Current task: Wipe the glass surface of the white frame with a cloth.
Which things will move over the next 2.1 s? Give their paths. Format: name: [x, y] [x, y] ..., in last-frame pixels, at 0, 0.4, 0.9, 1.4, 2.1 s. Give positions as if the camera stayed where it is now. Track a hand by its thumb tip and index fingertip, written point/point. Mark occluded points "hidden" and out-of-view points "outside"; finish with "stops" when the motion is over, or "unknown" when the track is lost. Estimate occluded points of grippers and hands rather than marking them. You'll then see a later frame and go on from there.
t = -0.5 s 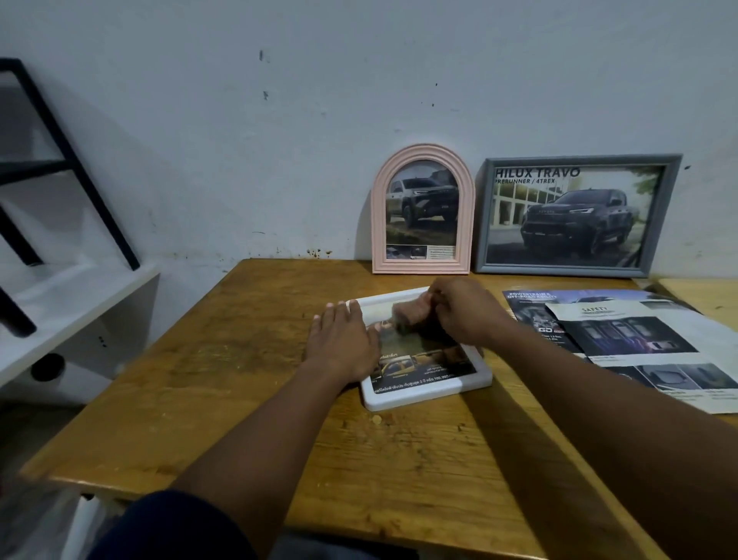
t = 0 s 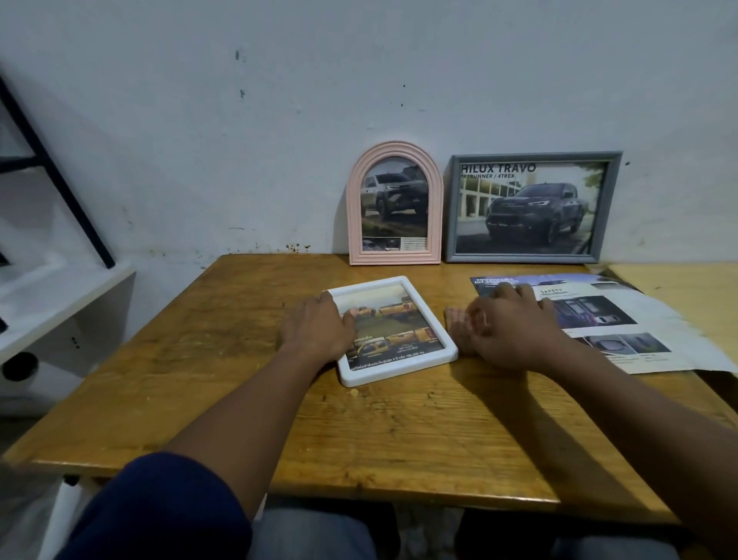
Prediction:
white picture frame: [387, 329] [383, 328] [311, 228] [283, 209] [291, 209]
brown cloth: [464, 328] [506, 321] [506, 321] hidden hidden
left hand: [353, 310]/[328, 300] [347, 330]/[339, 319] [286, 247]/[274, 232] [265, 226]/[239, 205] [276, 226]/[257, 201]
right hand: [461, 330]/[468, 308] [397, 319]/[409, 307] [339, 252]/[347, 221] [299, 236]/[307, 209] [305, 238]/[315, 213]

